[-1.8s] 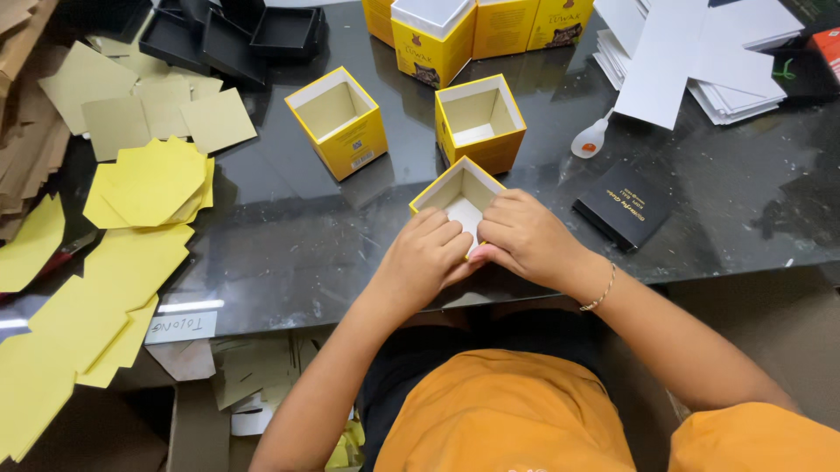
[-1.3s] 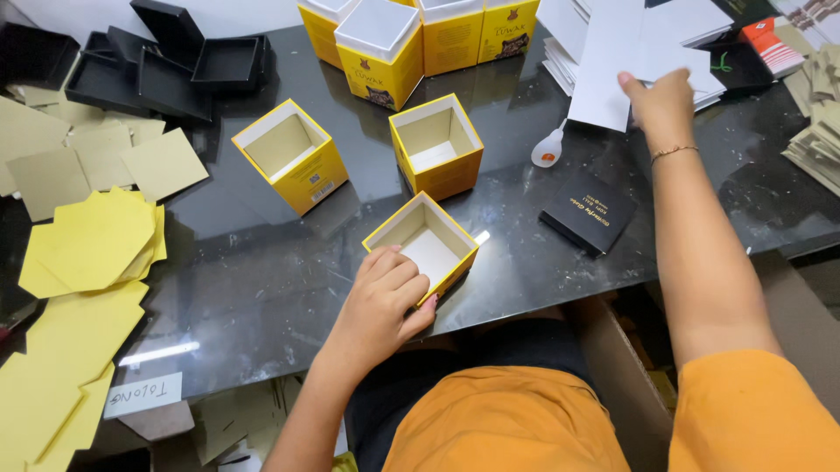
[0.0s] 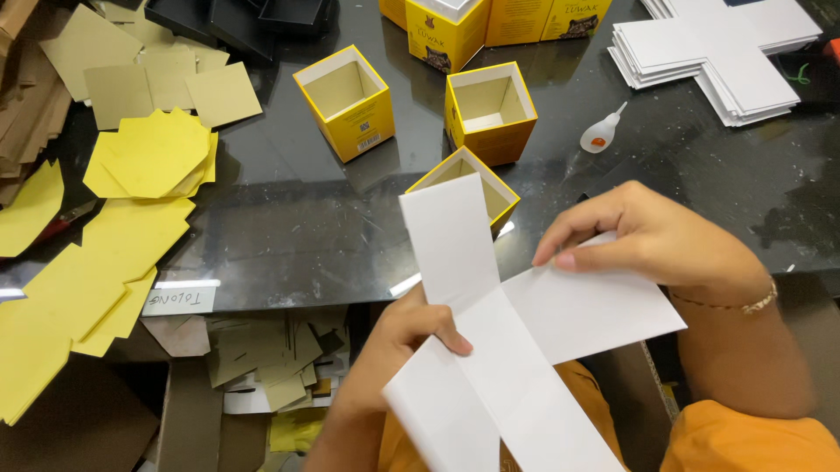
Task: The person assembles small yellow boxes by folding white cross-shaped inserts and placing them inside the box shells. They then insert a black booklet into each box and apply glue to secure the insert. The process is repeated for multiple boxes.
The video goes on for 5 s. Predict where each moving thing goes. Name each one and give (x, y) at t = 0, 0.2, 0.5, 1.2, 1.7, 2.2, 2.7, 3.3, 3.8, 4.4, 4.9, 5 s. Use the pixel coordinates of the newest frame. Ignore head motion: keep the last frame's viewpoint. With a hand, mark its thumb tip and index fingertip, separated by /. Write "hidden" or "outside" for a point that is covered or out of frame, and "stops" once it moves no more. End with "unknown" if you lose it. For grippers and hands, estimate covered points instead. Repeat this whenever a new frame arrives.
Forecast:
open yellow box shell: (466, 190) (466, 190) (466, 190) (466, 190) (466, 190) (466, 190) (466, 229) (461, 232) (459, 239) stops
white cross-shaped insert: (505, 341) (473, 303) (454, 225) (536, 155) (556, 126) (481, 142) (477, 156) (472, 170) (469, 179) (467, 193) (467, 185) (470, 183)
left hand: (465, 377)/(461, 355) (440, 330)/(428, 323) (402, 250)/(403, 245) (465, 268)/(323, 231) (491, 257)/(452, 176) (479, 226)/(424, 106) (479, 223)/(417, 134) (468, 234)/(415, 147) (455, 236)/(414, 140) (443, 229)/(423, 135) (497, 255)/(403, 202) (496, 256)/(405, 202)
right hand: (559, 260)/(541, 265) (576, 170)/(534, 181) (628, 212)/(608, 108) (626, 163)/(614, 77) (647, 139)/(616, 78) (503, 214)/(501, 125) (502, 220)/(488, 145) (489, 232)/(486, 126) (484, 235)/(486, 174) (510, 251)/(501, 157) (487, 249)/(525, 165) (489, 251)/(526, 166)

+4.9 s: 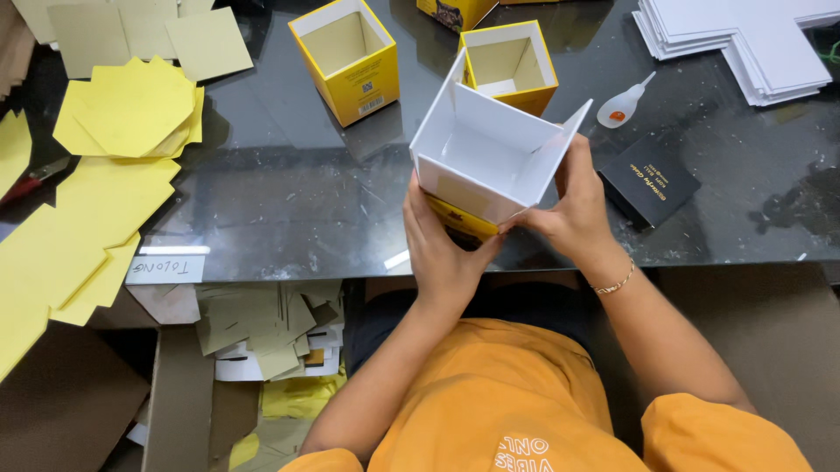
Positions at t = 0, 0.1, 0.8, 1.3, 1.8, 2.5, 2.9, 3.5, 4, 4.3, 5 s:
open yellow box shell: (466, 212) (467, 211) (477, 196) (464, 203) (464, 201) (471, 194) (450, 186) (411, 183) stops
white cross-shaped insert: (491, 151) (495, 150) (500, 128) (492, 122) (492, 122) (487, 119) (462, 111) (405, 111) (402, 110) stops
small white glue bottle: (619, 108) (619, 108) (619, 108) (619, 108) (619, 108) (619, 108) (619, 108) (560, 33) (543, 15) stops
stack of white cross-shaped inserts: (742, 24) (742, 24) (742, 24) (742, 24) (742, 24) (742, 24) (742, 24) (742, 24) (740, 36) (744, 32) (681, 94)
left hand: (509, 230)/(411, 168) (508, 232)/(413, 169) (497, 222)/(405, 120) (504, 218)/(414, 142) (508, 213)/(415, 155) (505, 217)/(415, 161) (490, 205)/(397, 155) (451, 198)/(352, 165) stops
right hand: (500, 224)/(547, 133) (501, 225)/(548, 134) (545, 195)/(557, 156) (499, 206)/(553, 89) (496, 210)/(564, 96) (493, 209)/(563, 97) (630, 125)/(685, 98) (544, 50)/(557, 54) (678, 34)/(734, 26) (706, 86)/(797, 61) (665, 169)/(735, 132)

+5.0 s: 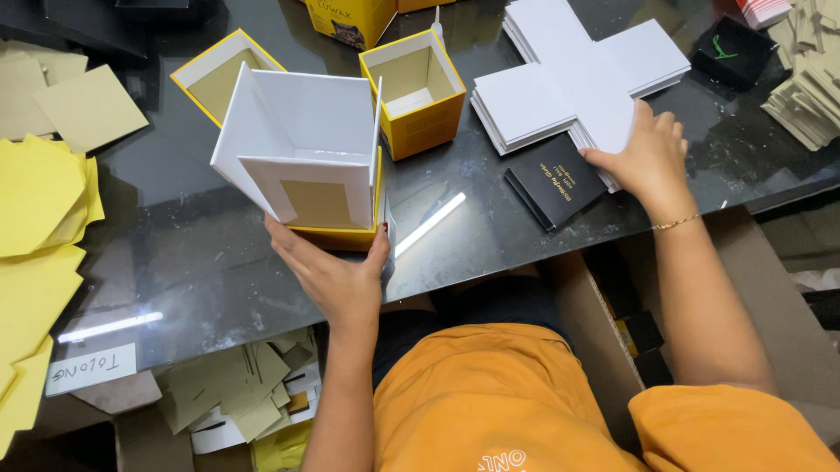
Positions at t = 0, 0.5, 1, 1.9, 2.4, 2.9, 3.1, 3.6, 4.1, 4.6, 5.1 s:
open yellow box shell: (332, 226) (370, 233) (384, 238) (415, 239) (441, 252) (441, 252) (441, 252) (445, 236) (441, 239) (403, 236) (403, 242)
white cross-shaped insert: (304, 151) (362, 155) (382, 157) (410, 161) (452, 187) (465, 174) (472, 175) (457, 186) (448, 203) (416, 172) (409, 173)
black lid with gold lettering: (556, 181) (556, 181) (556, 181) (556, 181) (556, 181) (556, 181) (556, 181) (548, 170) (471, 142) (557, 132) (557, 145)
left hand: (382, 226)/(267, 219) (422, 229)/(307, 222) (409, 226)/(271, 110) (456, 240)/(317, 149) (445, 244)/(465, 184) (420, 164)/(408, 102) (415, 167)/(411, 113) (470, 276)/(368, 180) (470, 267)/(382, 186) (459, 240)/(338, 211) (453, 245)/(341, 222)
right hand: (585, 153)/(638, 106) (577, 160)/(638, 118) (423, 222)/(431, 53) (424, 201)/(429, 114) (499, 191)/(478, 176) (495, 141)/(463, 84) (506, 141)/(473, 93) (520, 232)/(527, 169) (532, 188)/(427, 95) (568, 183)/(536, 75) (448, 241)/(420, 173)

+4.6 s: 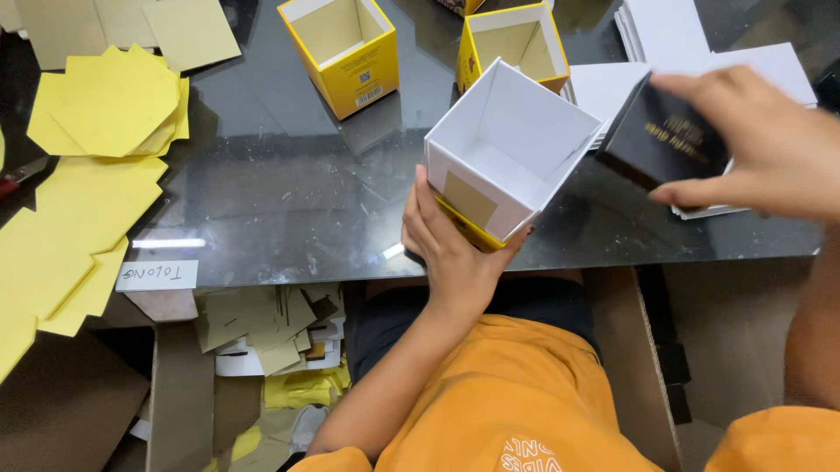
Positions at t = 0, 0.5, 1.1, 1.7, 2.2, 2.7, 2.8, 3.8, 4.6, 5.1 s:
open yellow box shell: (479, 214) (478, 220) (482, 216) (500, 192) (500, 192) (500, 192) (500, 192) (505, 218) (515, 224) (517, 239)
white cross-shaped insert: (507, 151) (498, 150) (507, 148) (518, 118) (508, 136) (507, 133) (504, 135) (508, 189) (500, 209) hidden
black lid with gold lettering: (667, 138) (676, 151) (691, 173) (691, 173) (691, 173) (691, 173) (691, 173) (588, 153) (543, 187) (538, 195)
left hand: (532, 229)/(420, 175) (525, 233)/(419, 187) (522, 224)/(421, 182) (492, 79)/(509, 26) (466, 119)/(491, 90) (488, 65)/(468, 90) (483, 68)/(465, 93) (538, 268)/(441, 159) (531, 252)/(461, 147) (513, 238)/(454, 121)
right hand: (661, 194)/(656, 71) (557, 225)/(534, 150) (520, 203)/(497, 171) (550, 175)/(513, 156) (543, 161)/(499, 128) (549, 166)/(502, 139) (575, 162)/(535, 114) (614, 213)/(566, 88) (573, 250)/(474, 161) (554, 259)/(475, 174)

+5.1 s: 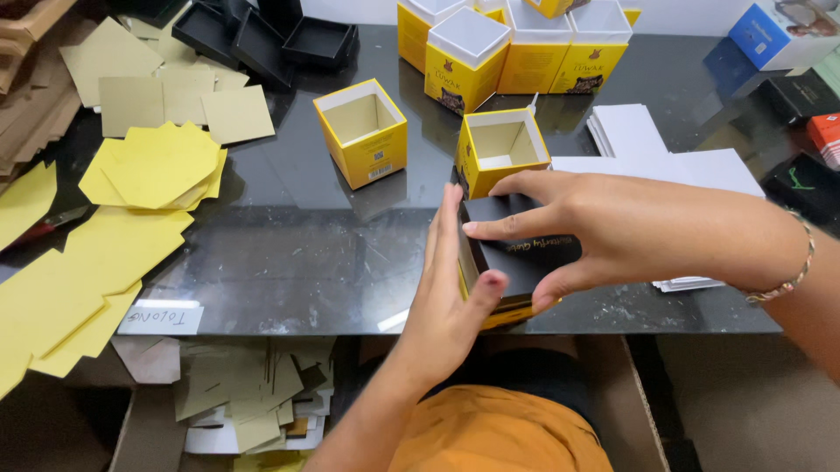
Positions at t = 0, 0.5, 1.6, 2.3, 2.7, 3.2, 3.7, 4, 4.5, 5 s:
open yellow box shell: (503, 282) (511, 283) (507, 291) (506, 294) (506, 294) (506, 294) (498, 280) (511, 273) (510, 269) (501, 262)
black lid with gold lettering: (521, 249) (523, 243) (511, 263) (523, 274) (513, 284) (519, 262) (500, 269) (738, 140) (636, 229) (636, 229)
left hand: (498, 278)/(452, 188) (506, 261)/(470, 182) (484, 260)/(483, 211) (603, 192)/(567, 199) (596, 211)/(552, 215) (529, 222)/(529, 163) (510, 322)/(459, 232) (513, 322)/(463, 228) (517, 317)/(457, 225) (532, 317)/(445, 241)
right hand: (538, 308)/(468, 232) (524, 278)/(474, 200) (514, 255)/(474, 223) (485, 179)/(459, 147) (477, 194)/(466, 150) (522, 187)/(516, 166) (484, 330)/(462, 280) (687, 195)/(682, 126) (539, 281)/(547, 218) (509, 306)/(520, 284)

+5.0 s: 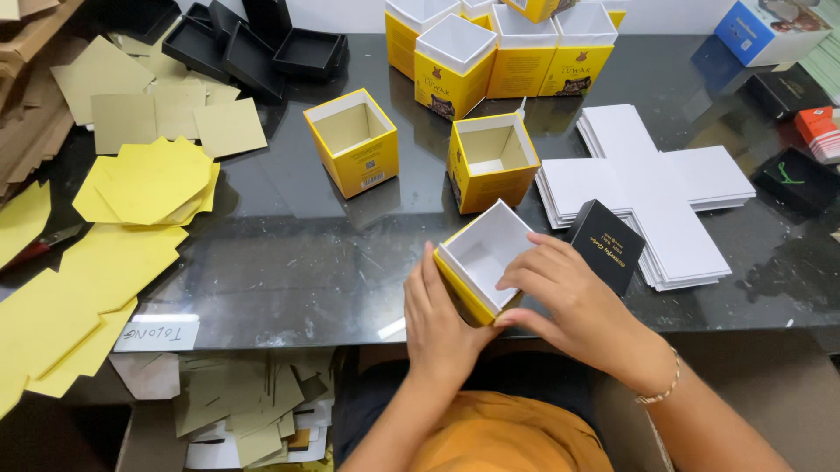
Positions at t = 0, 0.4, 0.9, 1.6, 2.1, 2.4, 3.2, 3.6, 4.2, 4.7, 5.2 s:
open yellow box shell: (488, 271) (497, 280) (503, 258) (513, 245) (513, 245) (513, 247) (490, 253) (492, 248) (487, 248) stops
white cross-shaped insert: (495, 252) (506, 263) (507, 242) (514, 221) (513, 225) (516, 225) (494, 241) (492, 233) (489, 224) (481, 222) (483, 220)
small white glue bottle: (521, 113) (521, 113) (521, 113) (521, 113) (521, 113) (521, 113) (522, 121) (559, 111) (577, 237) hidden hidden
left hand: (521, 324)/(433, 251) (514, 345)/(426, 241) (516, 309)/(446, 235) (498, 242)/(499, 197) (494, 246)/(501, 203) (493, 250)/(496, 231) (505, 301)/(494, 295) (516, 286)/(487, 233) (495, 234)/(479, 179) (493, 287)/(483, 237) (489, 291)/(483, 231)
right hand: (497, 315)/(507, 293) (499, 324)/(504, 320) (486, 304)/(511, 292) (522, 229)/(510, 191) (541, 233)/(508, 198) (571, 213)/(563, 180) (516, 147)/(515, 113) (547, 113)/(544, 104) (585, 241)/(583, 222) (523, 249)/(519, 242) (522, 239)/(519, 244)

